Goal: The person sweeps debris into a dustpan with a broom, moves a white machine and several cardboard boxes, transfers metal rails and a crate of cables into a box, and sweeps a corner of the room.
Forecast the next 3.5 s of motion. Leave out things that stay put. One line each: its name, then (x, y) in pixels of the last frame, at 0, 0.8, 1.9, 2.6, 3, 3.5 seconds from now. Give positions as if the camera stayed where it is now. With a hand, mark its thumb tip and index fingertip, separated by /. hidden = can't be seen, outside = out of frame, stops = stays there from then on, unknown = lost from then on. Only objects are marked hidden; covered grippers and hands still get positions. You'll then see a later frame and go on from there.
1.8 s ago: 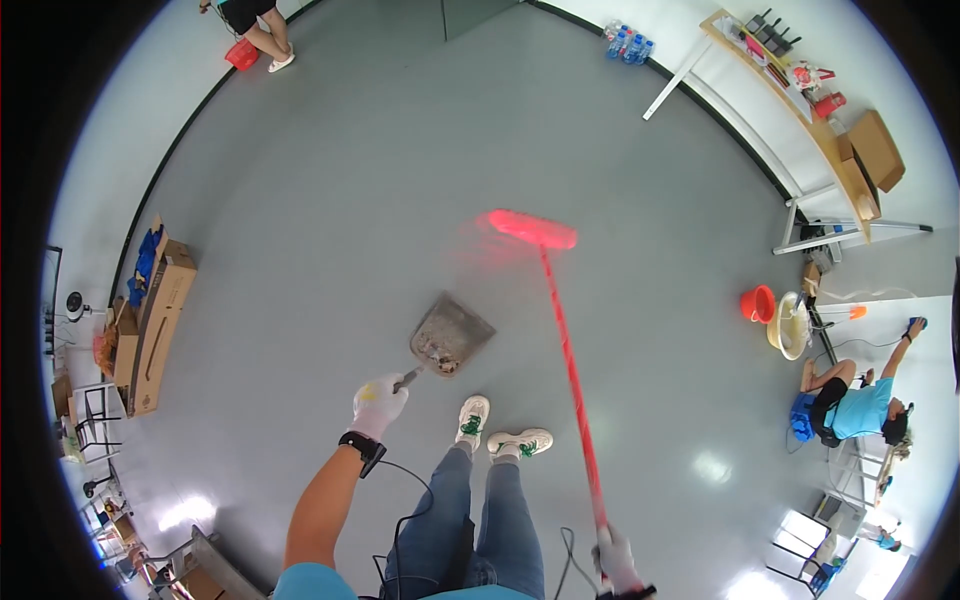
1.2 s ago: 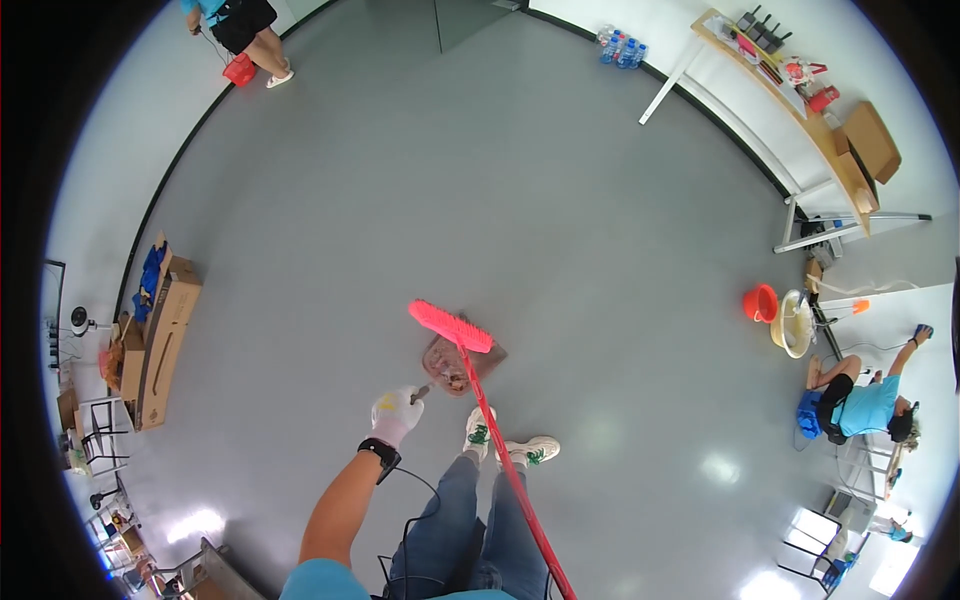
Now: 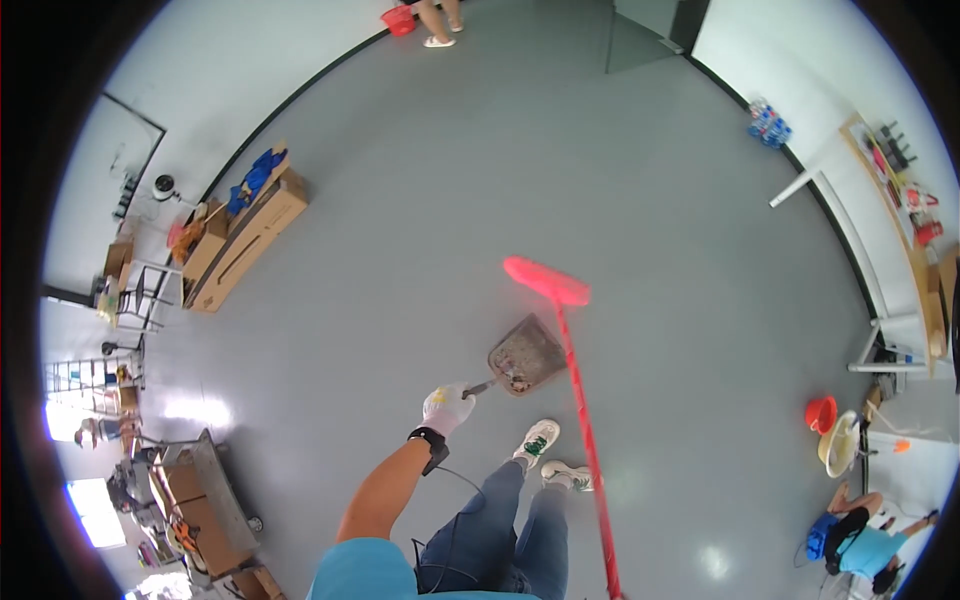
red broom: (574, 375) (557, 390) (631, 402) (555, 425) (599, 441) (645, 457)
gray long-handled dustpan: (525, 357) (500, 364) (445, 501) outside outside outside
left hand: (470, 397)/(468, 392) (462, 426)/(459, 417) (474, 567)/(472, 562) outside outside outside
right hand: (615, 598)/(610, 590) outside (660, 463)/(660, 461) (536, 470)/(542, 473) (550, 510)/(558, 516) (686, 497)/(689, 494)

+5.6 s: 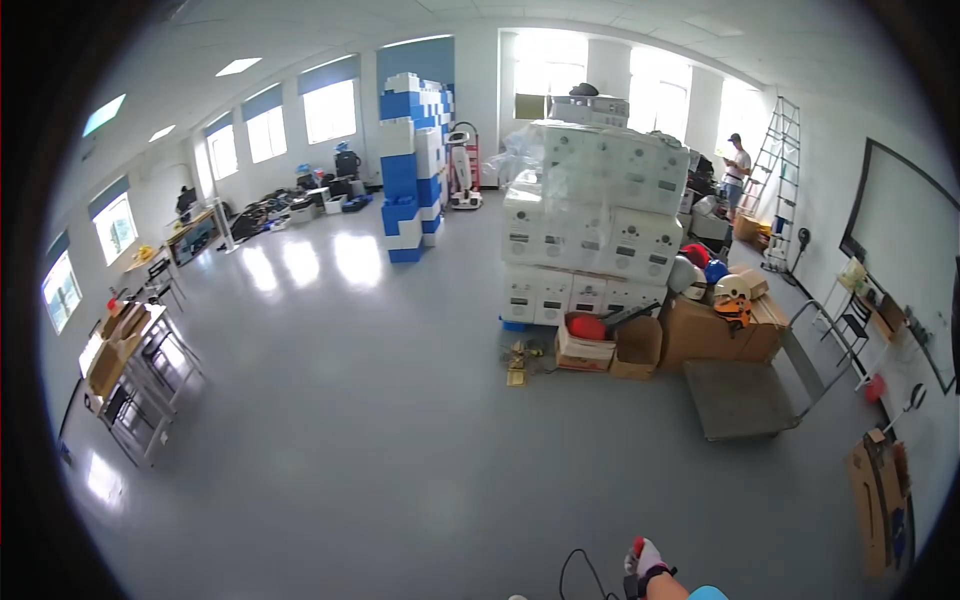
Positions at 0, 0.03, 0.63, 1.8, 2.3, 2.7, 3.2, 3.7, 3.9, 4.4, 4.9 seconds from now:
red broom: (639, 544) (633, 536) (540, 457) (390, 311) (382, 301) (375, 278) (358, 252) (431, 241) (443, 249) (407, 258) (363, 249)
gray long-handled dustpan: hidden hidden (319, 508) (281, 338) (286, 286) (299, 268) (326, 251) (360, 230) (367, 228) (361, 227) (339, 222)
left hand: outside outside (299, 530)/(296, 529) (258, 331)/(261, 329) (263, 285)/(264, 285) (277, 269)/(278, 269) (318, 240)/(316, 242) (338, 218)/(337, 221) (341, 214)/(341, 216) (341, 213)/(341, 216) (322, 216)/(321, 217)
right hand: (645, 544)/(640, 551) (635, 531)/(630, 539) (539, 457)/(538, 458) (388, 304)/(384, 305) (380, 297)/(381, 298) (368, 281)/(368, 282) (325, 258)/(328, 260) (401, 253)/(402, 252) (414, 259)/(416, 259) (362, 260)/(366, 265) (329, 253)/(329, 256)

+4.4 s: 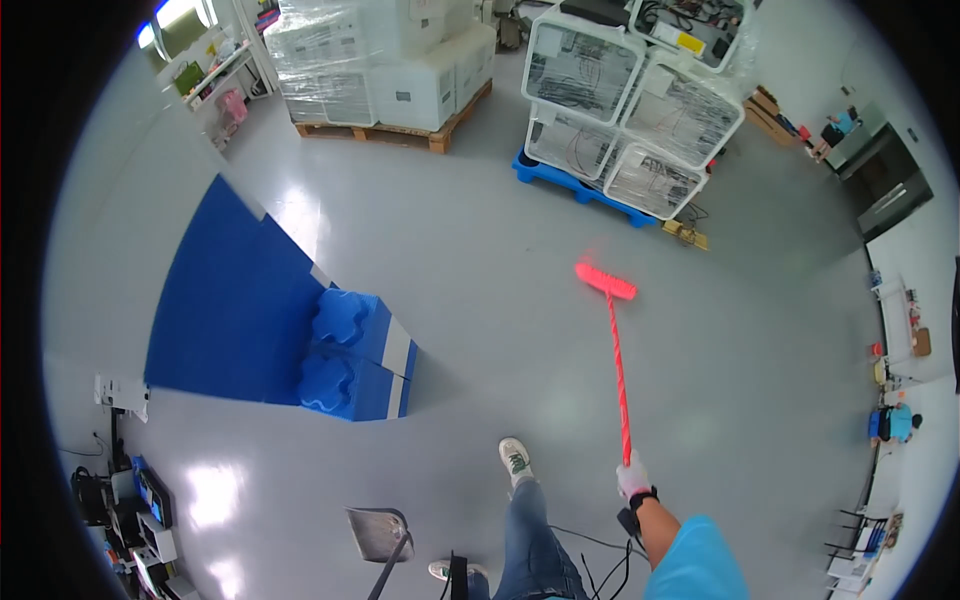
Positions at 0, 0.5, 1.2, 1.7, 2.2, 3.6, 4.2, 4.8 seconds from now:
red broom: (617, 348) (566, 449) (512, 476) (431, 550) (408, 580) (365, 569) (401, 581) outside
gray long-handled dustpan: (379, 535) (333, 599) (253, 591) (240, 545) (278, 563) (292, 559) (278, 552) (270, 533)
left hand: outside outside outside (229, 581)/(230, 587) (253, 576)/(250, 578) (277, 579)/(275, 578) (262, 568)/(264, 568) (234, 550)/(233, 548)
right hand: (621, 467)/(628, 452) (546, 586)/(552, 581) outside outside outside outside outside outside

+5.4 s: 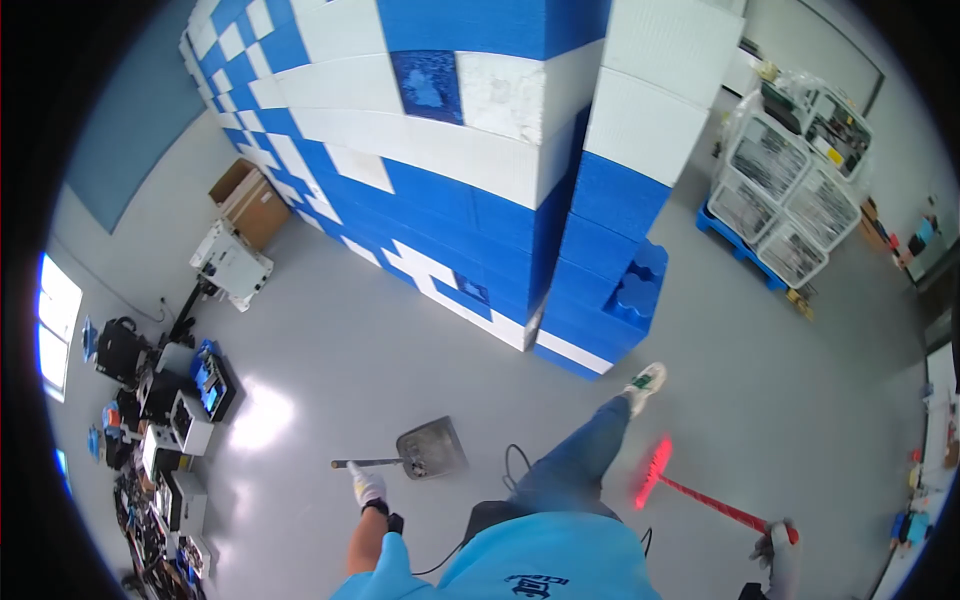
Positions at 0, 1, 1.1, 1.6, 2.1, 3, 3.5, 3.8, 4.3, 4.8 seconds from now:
red broom: (702, 499) (616, 453) (618, 456) (627, 472) (567, 410) (528, 354) stops
gray long-handled dustpan: (427, 450) (438, 450) (430, 455) (443, 421) (431, 378) (460, 363) stops
left hand: (377, 474)/(349, 460) (379, 464)/(358, 479) (371, 462)/(356, 469) (383, 398)/(381, 393) (452, 330)/(456, 328) (351, 417)/(348, 413) (274, 469)/(276, 472) (259, 390)/(263, 391) (228, 378)/(232, 382) (206, 367)/(210, 373)
right hand: (781, 527)/(772, 530) (736, 473)/(737, 472) (737, 460)/(739, 462) (736, 457)/(744, 469) (698, 262)/(726, 282) (568, 233)/(581, 231) (413, 342)/(418, 342) (395, 300)/(399, 304) (318, 238)/(321, 241) (283, 248)/(287, 250)

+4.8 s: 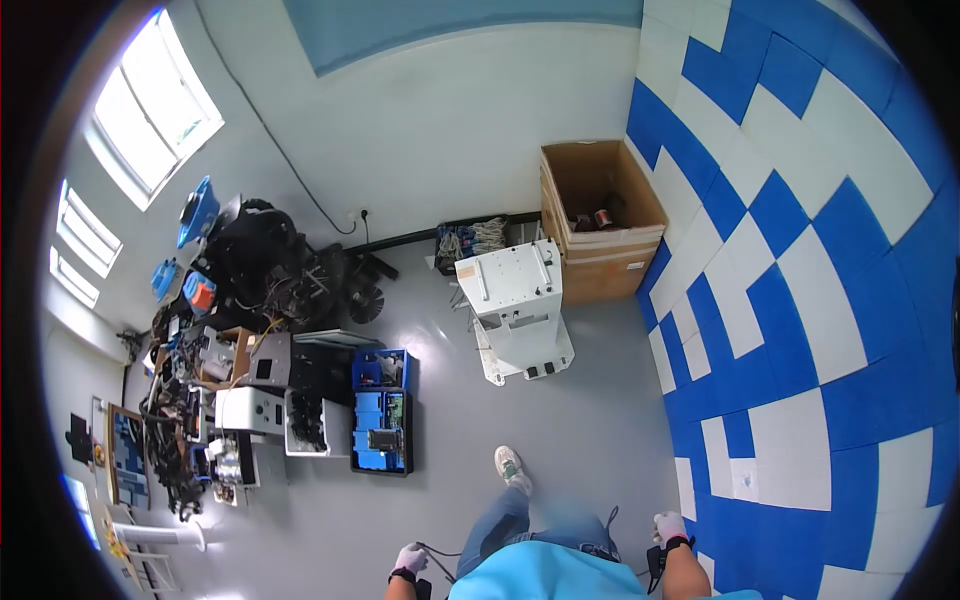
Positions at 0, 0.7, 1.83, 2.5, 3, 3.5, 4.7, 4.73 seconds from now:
white machine: (516, 309) (516, 309) (506, 311) (531, 376) (584, 525) (642, 567) (665, 563) (668, 562)
left hand: (424, 551)/(423, 546) (410, 333)/(410, 327) (497, 261)/(497, 270) (533, 325)/(533, 335) (646, 522)/(637, 528) outside outside outside/(722, 599)
right hand: (658, 518)/(657, 518) (595, 401)/(593, 404) (536, 332)/(522, 329) (535, 429)/(524, 412) (568, 589)/(573, 569) outside/(618, 599) outside outside

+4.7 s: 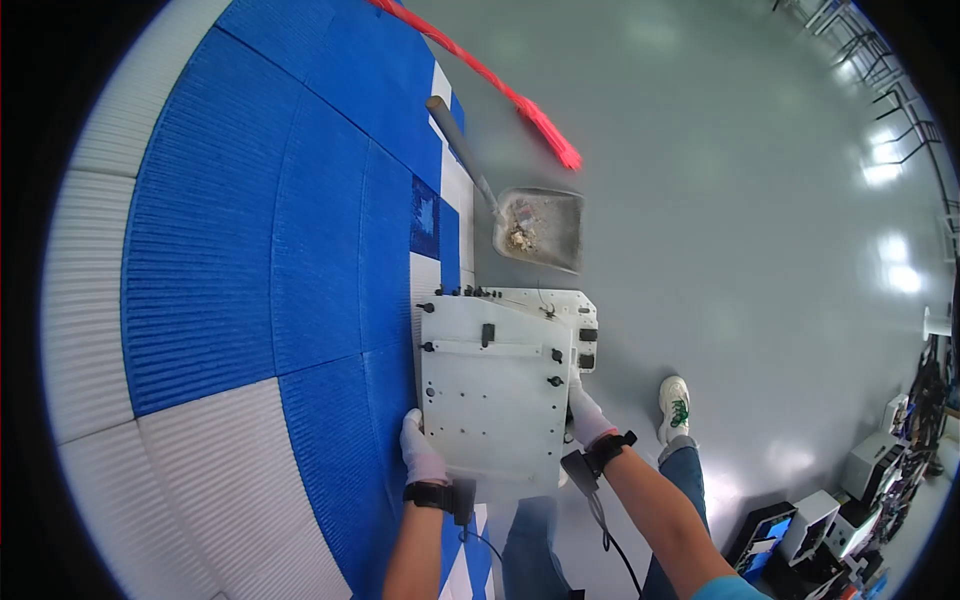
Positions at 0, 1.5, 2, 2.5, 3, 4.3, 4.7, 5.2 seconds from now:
white machine: (499, 384) (501, 344) stops
left hand: (417, 409)/(434, 404) outside outside/(682, 595) outside/(722, 596) outside outside outside outside
right hand: (572, 366)/(546, 385) (845, 298)/(827, 296) (754, 318)/(739, 315) (594, 464)/(585, 455) outside outside outside outside

